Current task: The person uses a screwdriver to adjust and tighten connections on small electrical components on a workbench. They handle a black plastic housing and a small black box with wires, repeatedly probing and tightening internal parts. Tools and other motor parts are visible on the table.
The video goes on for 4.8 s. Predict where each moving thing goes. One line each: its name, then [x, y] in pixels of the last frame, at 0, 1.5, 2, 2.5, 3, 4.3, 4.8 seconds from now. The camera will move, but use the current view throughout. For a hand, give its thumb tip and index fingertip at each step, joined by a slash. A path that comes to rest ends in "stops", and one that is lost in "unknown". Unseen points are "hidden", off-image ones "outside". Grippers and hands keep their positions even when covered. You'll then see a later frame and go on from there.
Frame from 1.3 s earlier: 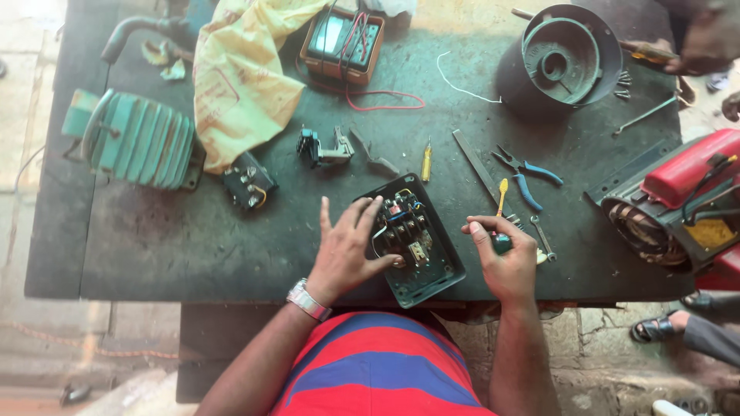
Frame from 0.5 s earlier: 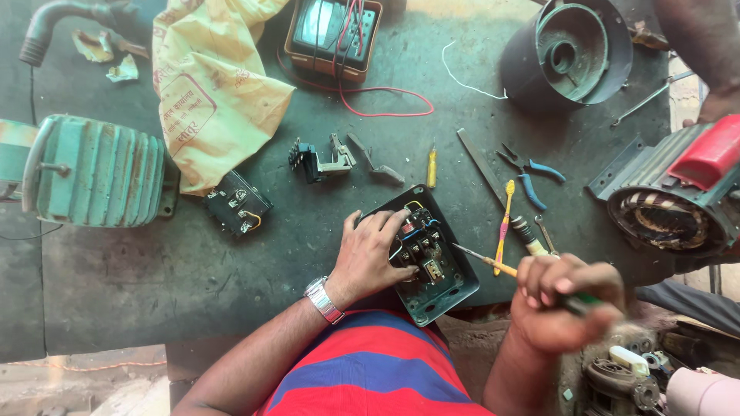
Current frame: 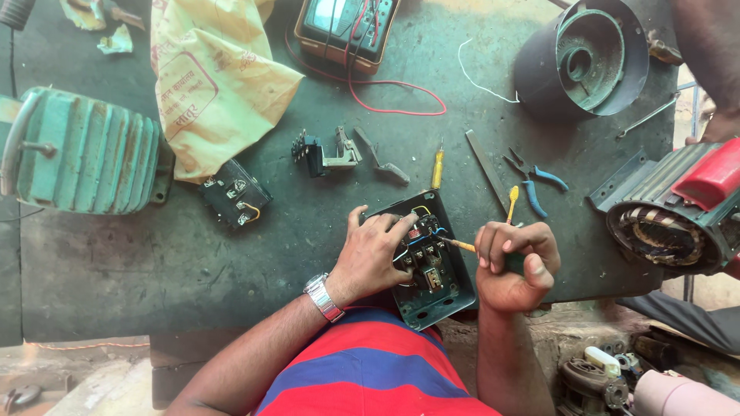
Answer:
green-handled screwdriver: [483, 253] [479, 256] [481, 264] [498, 280] [499, 286] [492, 275] [492, 275]
black plastic housing with wired switchgear: [424, 259] [426, 263] [431, 269] [434, 280] [435, 283] [431, 279] [431, 278]
left hand: [408, 275]/[413, 216] [409, 277]/[415, 217] [411, 279]/[418, 221] [416, 286]/[424, 226] stops
right hand: [535, 259]/[511, 249] [497, 269]/[503, 249] [493, 274]/[500, 255] [499, 282]/[505, 264] [502, 291]/[505, 268] [501, 269]/[512, 249] [504, 271]/[509, 250]

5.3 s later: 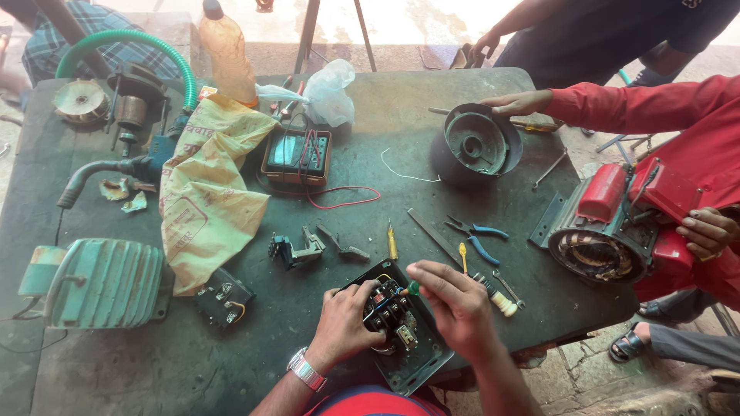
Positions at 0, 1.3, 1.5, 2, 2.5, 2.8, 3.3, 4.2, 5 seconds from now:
green-handled screwdriver: [412, 289] hidden hidden hidden hidden hidden hidden [394, 314] [367, 299]
left hand: [382, 337]/[377, 283] [383, 336]/[376, 284] [383, 335]/[377, 284] [386, 324]/[378, 275] [390, 343]/[374, 282] [383, 343]/[350, 305] [378, 333]/[352, 301] [373, 339]/[349, 308] [370, 333]/[345, 299]
right hand: [420, 283]/[411, 266] [420, 298]/[423, 306] [410, 287]/[427, 297] [428, 258]/[423, 286] [425, 283]/[417, 286] [423, 276]/[428, 294] [424, 262]/[429, 284] [431, 295]/[424, 312] [401, 293]/[399, 307]

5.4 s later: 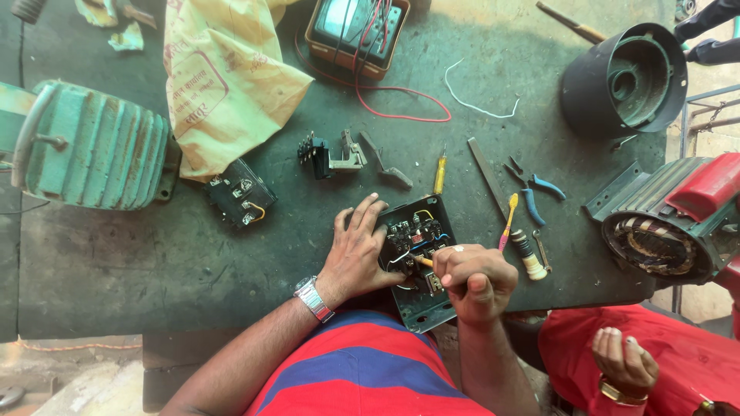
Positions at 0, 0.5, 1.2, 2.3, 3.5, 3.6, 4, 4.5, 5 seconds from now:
green-handled screwdriver: [432, 263] [454, 303] [462, 327] hidden hidden hidden hidden hidden hidden
black plastic housing with wired switchgear: [419, 263] [406, 247] [398, 241] [389, 240] [395, 254] stops
left hand: [402, 277]/[381, 234] [410, 290]/[388, 246] [417, 300]/[396, 256] [419, 292]/[398, 244] [505, 353]/[509, 295] [516, 344]/[519, 305] [503, 301]/[516, 289] [500, 314]/[510, 317] [494, 325]/[516, 284]
right hand: [482, 288]/[451, 285] [473, 313]/[466, 275] [463, 325]/[467, 301] [455, 320]/[459, 302] [455, 316]/[439, 316] [433, 297]/[420, 299] [435, 270]/[417, 268] [462, 265]/[434, 258] [458, 288]/[438, 286]

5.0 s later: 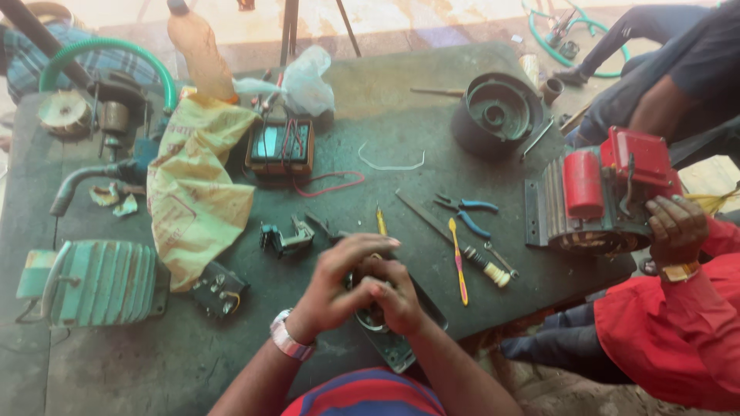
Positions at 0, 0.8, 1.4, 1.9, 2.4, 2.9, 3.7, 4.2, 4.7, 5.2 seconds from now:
green-handled screwdriver: hidden [372, 269] [367, 267] [370, 270] [356, 265] [360, 273] [377, 289] [370, 294] [378, 290] hidden
black plastic housing with wired switchgear: [393, 314] [405, 313] [413, 313] [410, 310] [406, 308] [402, 305] [381, 305] stops
left hand: [383, 284]/[388, 247] [356, 310]/[335, 256] [364, 309]/[335, 243] [363, 309]/[334, 243] [364, 309]/[334, 244] [365, 311]/[336, 246] [371, 318]/[342, 250] stops
right hand: [371, 279]/[364, 287] [406, 247]/[402, 270] [397, 243]/[394, 261] [408, 251]/[393, 260] [389, 265]/[378, 248] [378, 274]/[377, 251] [375, 293]/[372, 264] [372, 290]/[370, 268] [387, 292]/[375, 266] [382, 295]/[372, 274]

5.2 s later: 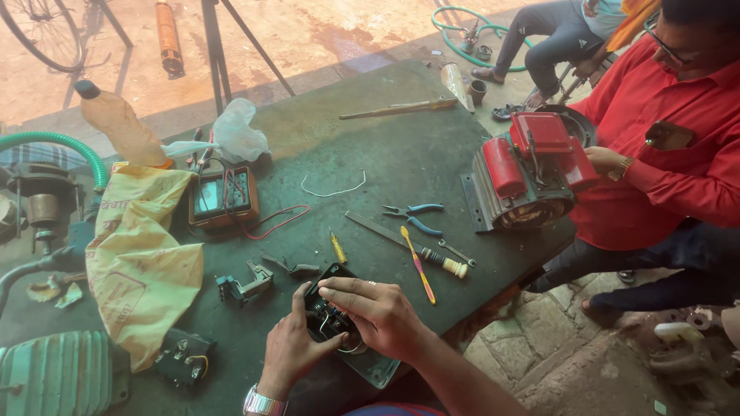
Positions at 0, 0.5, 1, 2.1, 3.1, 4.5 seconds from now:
left hand: [345, 336]/[307, 278] [333, 338]/[296, 279] [373, 286]/[349, 253] [353, 271]/[361, 255] [351, 270]/[356, 254] [335, 329]/[301, 281]
right hand: [341, 306]/[323, 288] [339, 311]/[335, 320] [321, 304]/[314, 300] [332, 274]/[316, 263] [338, 280]/[319, 265] [381, 256]/[386, 277]

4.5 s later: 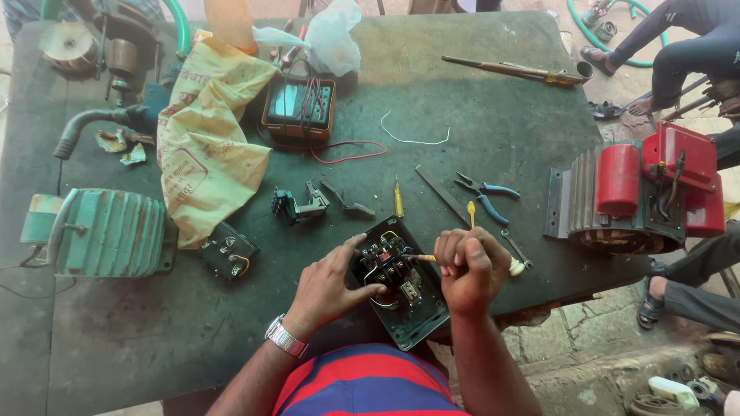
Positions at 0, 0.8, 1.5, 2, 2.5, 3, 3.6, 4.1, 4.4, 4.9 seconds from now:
green-handled screwdriver: [437, 259] [410, 242] [406, 238] [406, 244] [409, 247] [397, 247] [395, 246] [410, 251] [397, 251] [399, 250]
black plastic housing with wired switchgear: [398, 282] [386, 268] [383, 268] [385, 272] [385, 271] [387, 271] [389, 274] stops
right hand: [471, 243]/[465, 265] [447, 225]/[441, 241] [453, 220]/[433, 221] [447, 233]/[437, 228] [454, 238]/[443, 232] [434, 247]/[421, 237] [410, 254]/[412, 231] [427, 253]/[438, 233] [417, 258]/[424, 234] [426, 257]/[424, 232]

